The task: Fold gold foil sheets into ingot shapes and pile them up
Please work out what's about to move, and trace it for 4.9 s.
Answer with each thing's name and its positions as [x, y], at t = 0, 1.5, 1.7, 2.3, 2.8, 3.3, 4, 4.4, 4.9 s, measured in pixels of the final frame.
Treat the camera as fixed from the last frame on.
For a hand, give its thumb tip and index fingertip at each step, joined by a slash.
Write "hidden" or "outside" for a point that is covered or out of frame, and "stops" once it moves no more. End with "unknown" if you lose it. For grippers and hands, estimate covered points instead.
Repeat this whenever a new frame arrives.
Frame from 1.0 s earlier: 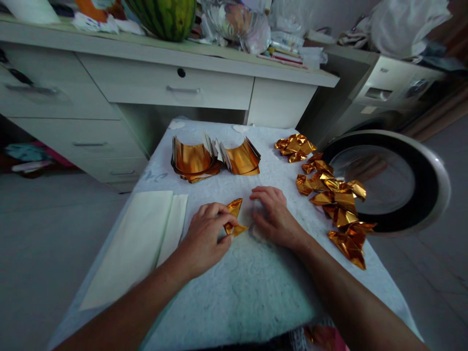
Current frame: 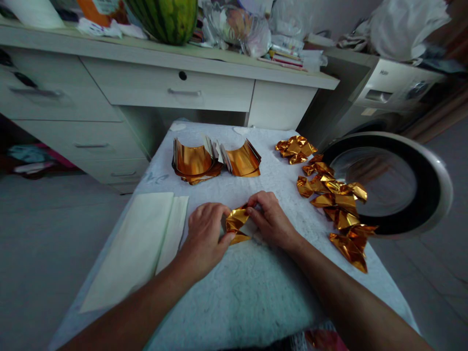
partly folded gold foil sheet: [238, 224] [245, 224] [247, 220] [243, 220] [239, 221] [241, 215] [242, 216] [241, 217] [241, 220]
left hand: [228, 231]/[230, 218] [226, 218]/[237, 215] [231, 221]/[238, 210] [226, 215]/[233, 214] [225, 214]/[235, 211] [230, 220]/[240, 217] [229, 228]/[239, 232] [231, 223]/[240, 224] [229, 224]/[242, 224]
right hand: [250, 208]/[248, 210] [254, 217]/[258, 215] [256, 212]/[260, 214] [252, 217]/[257, 216] [249, 225]/[247, 224] [248, 225]/[242, 227] [254, 243]/[248, 237] [265, 241]/[247, 236] [260, 239]/[248, 238]

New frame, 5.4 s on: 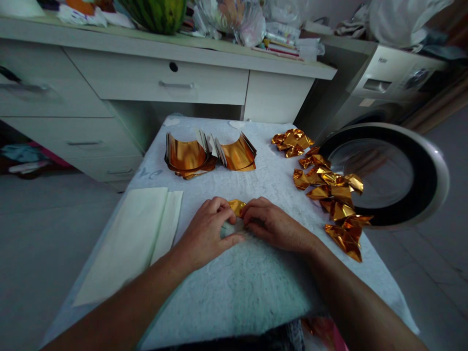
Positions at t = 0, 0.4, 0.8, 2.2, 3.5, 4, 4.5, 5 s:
left hand: [240, 236]/[234, 226] [237, 228]/[235, 228] [239, 230]/[238, 233] [235, 226]/[236, 228] [234, 227]/[243, 222] [238, 224]/[243, 222] [237, 225]/[247, 223] [231, 228]/[250, 229]
right hand: [250, 225]/[246, 230] [248, 224]/[245, 221] [246, 227]/[244, 221] [254, 217]/[244, 217] [254, 217]/[245, 217] [252, 222]/[243, 220] [257, 218]/[245, 218] [252, 218]/[246, 222]

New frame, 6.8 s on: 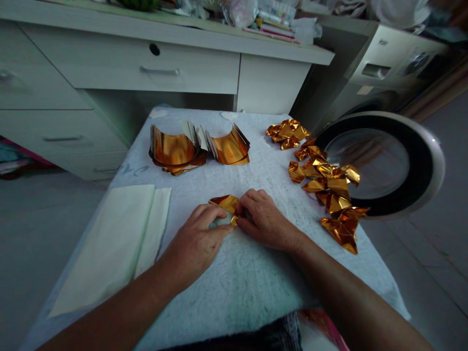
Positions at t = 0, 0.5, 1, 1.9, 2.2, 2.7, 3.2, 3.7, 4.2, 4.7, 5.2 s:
left hand: [222, 229]/[235, 231] [222, 233]/[231, 235] [224, 235]/[230, 237] [205, 216]/[218, 209] [208, 218]/[222, 210] [211, 218]/[225, 212] [211, 225]/[225, 216] [210, 226]/[225, 216] [211, 225]/[225, 217] [216, 224]/[227, 215] [220, 218]/[223, 221]
right hand: [239, 219]/[238, 216] [237, 221]/[238, 216] [246, 219]/[239, 217] [240, 218]/[239, 221] [240, 224]/[238, 221] [237, 222]/[233, 223] [237, 225]/[235, 225] [238, 223]/[239, 228] [238, 225]/[236, 226] [241, 217]/[240, 222] [238, 218]/[239, 223]

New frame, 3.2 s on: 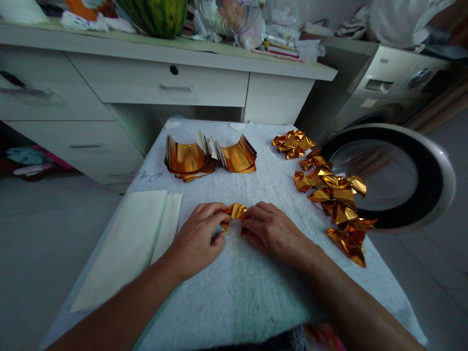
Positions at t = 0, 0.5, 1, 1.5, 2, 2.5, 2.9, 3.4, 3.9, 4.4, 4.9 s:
left hand: [219, 231]/[233, 223] [219, 232]/[233, 223] [219, 231]/[233, 224] [224, 230]/[235, 222] [228, 225]/[231, 228] [226, 227]/[233, 224] [229, 228]/[233, 229] [231, 231]/[238, 231] [226, 227]/[235, 215] [227, 225]/[223, 231] [224, 223]/[222, 227]
right hand: [244, 232]/[242, 232] [246, 231]/[246, 235] [245, 232]/[243, 233] [248, 224]/[247, 229] [246, 225]/[246, 230] [248, 224]/[244, 226] [248, 224]/[243, 227] [247, 226]/[241, 229] [246, 224]/[245, 229] [246, 221]/[244, 223] [245, 217]/[248, 222]

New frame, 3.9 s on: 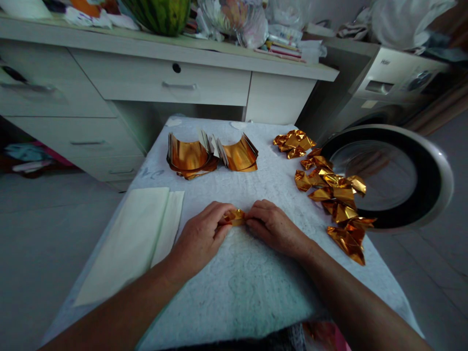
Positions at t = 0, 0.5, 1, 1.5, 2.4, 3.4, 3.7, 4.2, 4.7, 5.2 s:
left hand: [227, 224]/[236, 212] [228, 222]/[225, 228] [226, 220]/[224, 224] [225, 220]/[225, 220] [229, 221]/[236, 221] [231, 222]/[236, 223] [228, 220]/[237, 221] [221, 218]/[232, 218] stops
right hand: [248, 222]/[246, 227] [248, 218]/[246, 221] [247, 215]/[249, 220] [245, 215]/[252, 220] [246, 213]/[253, 219] [241, 220]/[240, 221] [242, 218]/[241, 220] [240, 216]/[241, 218] [228, 219]/[239, 216] [228, 219]/[240, 217]

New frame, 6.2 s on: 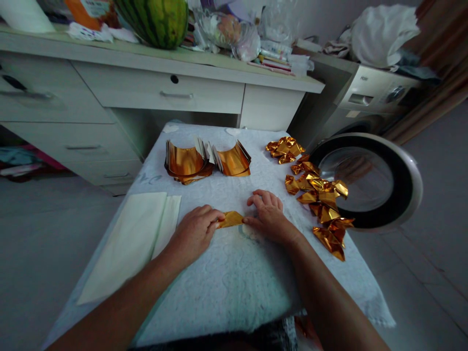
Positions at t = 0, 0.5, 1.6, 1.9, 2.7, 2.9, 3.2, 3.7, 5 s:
left hand: [217, 222]/[225, 221] [216, 221]/[226, 220] [215, 225]/[226, 221] [210, 227]/[228, 224] [220, 222]/[227, 217] [217, 216]/[225, 216] [215, 214]/[222, 214] [216, 213]/[219, 215] [219, 217]/[222, 207]
right hand: [244, 218]/[247, 205] [250, 218]/[247, 205] [245, 221]/[240, 194] [249, 220]/[241, 195] [241, 219]/[238, 217] [241, 217]/[238, 215] [240, 216]/[238, 212] [240, 213]/[242, 217] [244, 212]/[240, 207]

